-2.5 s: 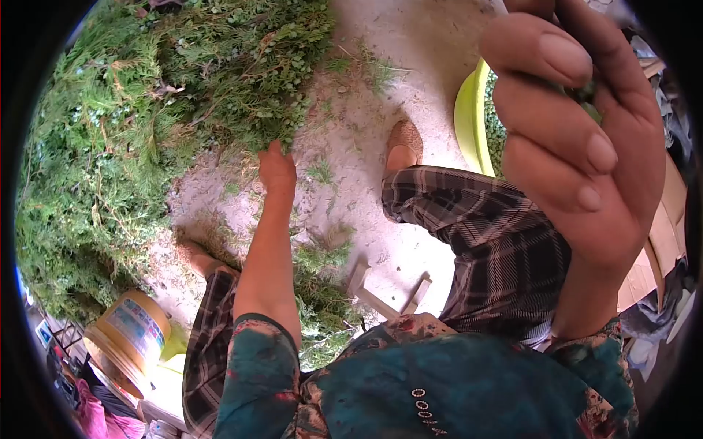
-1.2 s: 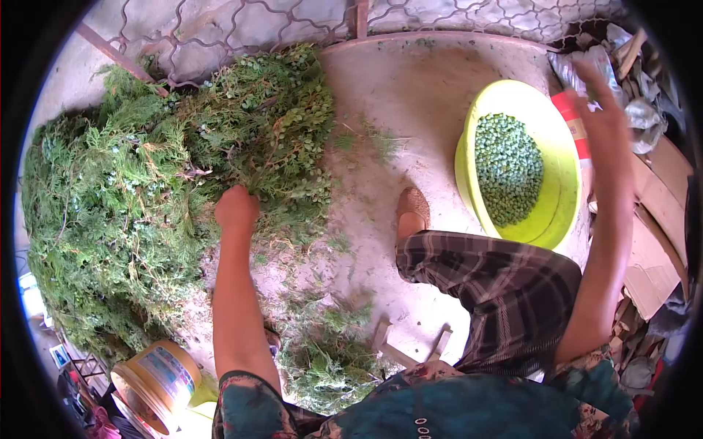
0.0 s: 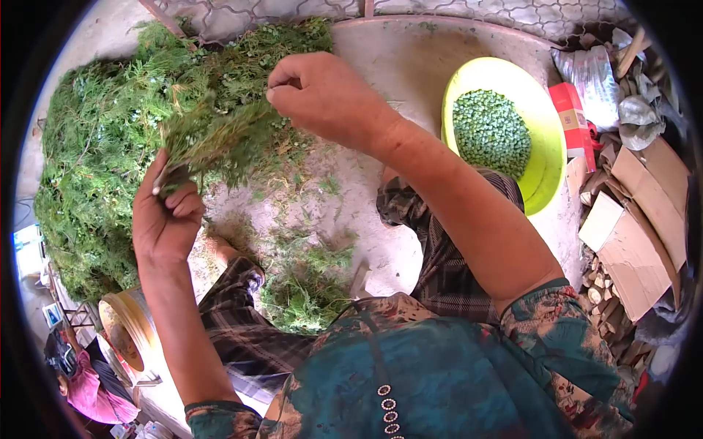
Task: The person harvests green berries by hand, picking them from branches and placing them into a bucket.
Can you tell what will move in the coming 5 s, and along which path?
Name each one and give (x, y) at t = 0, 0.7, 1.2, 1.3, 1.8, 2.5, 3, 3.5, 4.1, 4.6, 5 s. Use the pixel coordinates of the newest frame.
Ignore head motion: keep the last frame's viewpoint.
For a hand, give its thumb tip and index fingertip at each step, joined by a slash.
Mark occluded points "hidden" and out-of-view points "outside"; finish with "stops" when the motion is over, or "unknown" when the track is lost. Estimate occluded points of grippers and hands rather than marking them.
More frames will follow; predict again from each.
leafy cypress branch: (214, 137) (192, 217) (189, 220) (190, 222) (191, 220) (189, 219) (188, 219) (188, 223) (186, 222) (199, 213) (226, 194)
handful of green berries: hidden hidden hidden hidden hidden (288, 163) hidden hidden (269, 141) (215, 125) (218, 129)
left hand: (160, 152)/(161, 171) (142, 248)/(151, 242) (143, 255)/(153, 246) (143, 256)/(152, 248) (146, 255)/(154, 251) (147, 260)/(151, 254) (145, 261)/(149, 258) (145, 260)/(150, 257) (143, 260)/(148, 257) (176, 235)/(181, 236) (211, 208)/(214, 216)
right hand: (278, 92)/(283, 94) (308, 144)/(309, 143) (301, 138)/(305, 135) (295, 140)/(299, 138) (286, 158)/(290, 156) (281, 149)/(280, 155) (287, 169)/(289, 164) (285, 148)/(289, 145) (274, 124)/(265, 130) (216, 109)/(204, 121) (230, 77)/(192, 105)

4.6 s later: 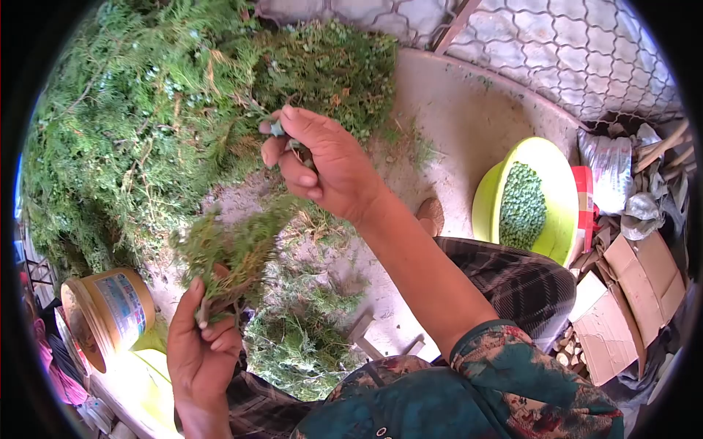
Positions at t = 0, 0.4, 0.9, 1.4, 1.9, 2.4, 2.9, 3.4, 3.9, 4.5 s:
leafy cypress branch: (231, 258) (289, 251) (252, 180) hidden hidden hidden hidden hidden hidden hidden
handful of green berries: (290, 140) (387, 203) (439, 259) (433, 267) (424, 264) (437, 239) (445, 250) (457, 263) (437, 280) (439, 277)
left hand: (192, 282)/(199, 284) (265, 268)/(261, 275) (300, 238)/(283, 223) (389, 249)/(386, 237) (373, 269)/(376, 261) (455, 303)/(466, 285) (472, 383)/(462, 371) (434, 317)/(436, 320) (401, 261)/(406, 231) (322, 233)/(329, 213)
right hand: (297, 117)/(273, 127) (445, 122)/(353, 129) (459, 202)/(418, 223) (451, 214)/(427, 225) (436, 217)/(412, 229) (461, 193)/(423, 215) (480, 183)/(449, 210) (494, 196)/(460, 217) (472, 210)/(433, 231) (458, 231)/(428, 237)

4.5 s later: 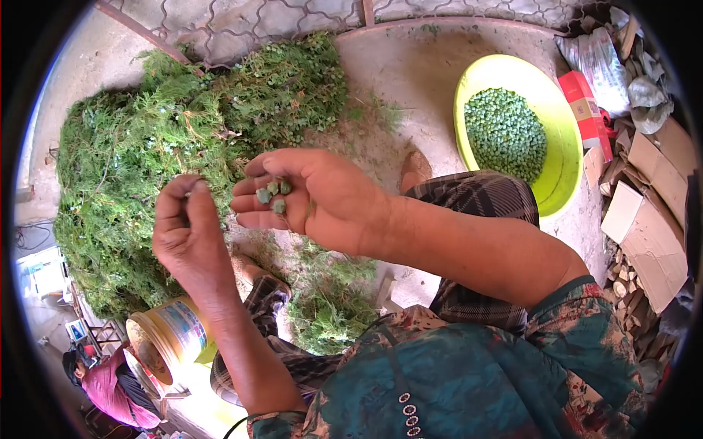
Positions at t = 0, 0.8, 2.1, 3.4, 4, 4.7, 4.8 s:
leafy cypress branch: hidden hidden hidden (293, 251) (272, 304) (270, 263) (269, 261)
handful of green berries: (275, 194) (278, 158) (303, 157) hidden hidden hidden hidden
small berry sprig: hidden hidden hidden (230, 183) (199, 199) (173, 214) (173, 211)
left hand: (200, 189)/(201, 180) (318, 252)/(313, 242) (237, 148)/(246, 140) (226, 197)/(235, 190) (206, 237)/(217, 233) (166, 219)/(179, 216) (166, 223)/(178, 219)
right hand: (268, 162)/(252, 173) (281, 121)/(261, 136) (293, 124)/(281, 145) (275, 157)/(285, 100) (207, 240)/(211, 230) (318, 110)/(323, 124) (332, 135)/(342, 140)

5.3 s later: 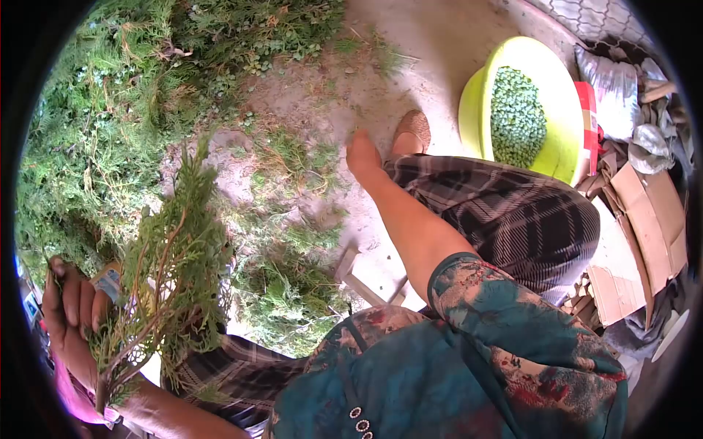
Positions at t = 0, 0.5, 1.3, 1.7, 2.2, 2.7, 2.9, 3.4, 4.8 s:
leafy cypress branch: (170, 269) (166, 286) (167, 292) (165, 280) (164, 281) (156, 262) (155, 260) (172, 270) (155, 346)
small berry sprig: (52, 269) (57, 287) (62, 312) hidden hidden hidden hidden hidden (63, 288)
left hand: (50, 279)/(56, 267) (57, 298)/(60, 283) (63, 313)/(64, 304) (64, 311)/(67, 299) (61, 305)/(64, 293) (55, 295)/(62, 286) (54, 292)/(63, 282) (64, 307)/(73, 297) (77, 283)/(79, 265)
right hand: (349, 148)/(361, 142) (289, 125)/(286, 124) (254, 114)/(253, 114) (253, 116)/(246, 109) (262, 105)/(262, 102) (239, 120)/(250, 114) (248, 124)/(252, 116) (239, 128)/(244, 118) (58, 275)/(60, 265)

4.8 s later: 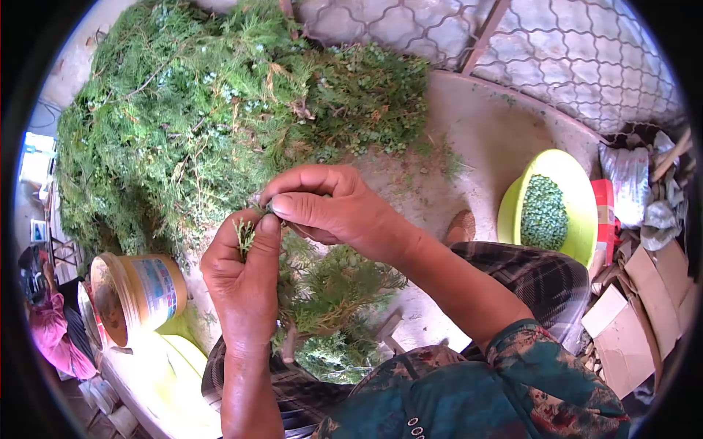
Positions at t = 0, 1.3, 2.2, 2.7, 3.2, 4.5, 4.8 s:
leafy cypress branch: (324, 288) (386, 303) (399, 294) (411, 300) (422, 294) (417, 307) (431, 310)
left hand: (279, 223)/(272, 215) (282, 189)/(308, 175) (381, 235)/(388, 226) (402, 251)/(401, 224) (408, 242)/(405, 236) (399, 225)/(398, 220) (391, 238)/(385, 234)
right hand: (281, 206)/(265, 204) (587, 213)/(600, 193) (417, 248)/(411, 231) (423, 254)/(412, 224) (445, 177)/(422, 193) (411, 210)/(408, 190) (468, 138)/(459, 132)

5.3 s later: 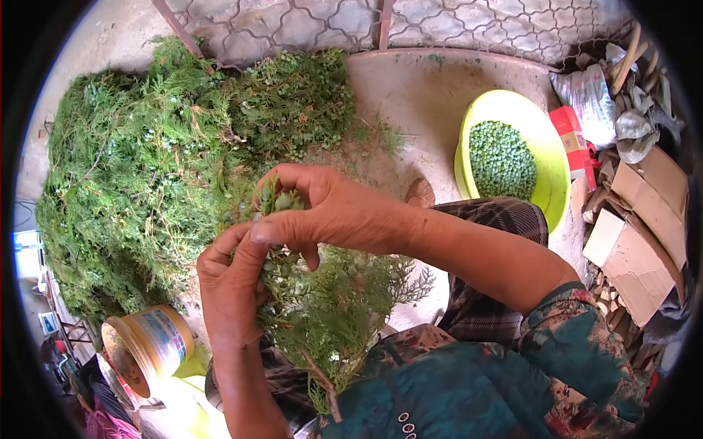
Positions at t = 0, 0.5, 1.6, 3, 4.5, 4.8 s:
leafy cypress branch: (330, 302) (333, 316) (341, 317) (337, 301) (241, 304) (242, 315)
left hand: (258, 224)/(267, 228) (268, 245)/(272, 247) (274, 239)/(275, 242) (275, 231)/(281, 234) (145, 279)/(135, 261) (145, 283)/(137, 267)
right hand: (263, 229)/(261, 215) (280, 257)/(278, 238) (325, 168)/(324, 172) (288, 226)/(293, 235) (399, 226)/(400, 226) (394, 228)/(395, 227)

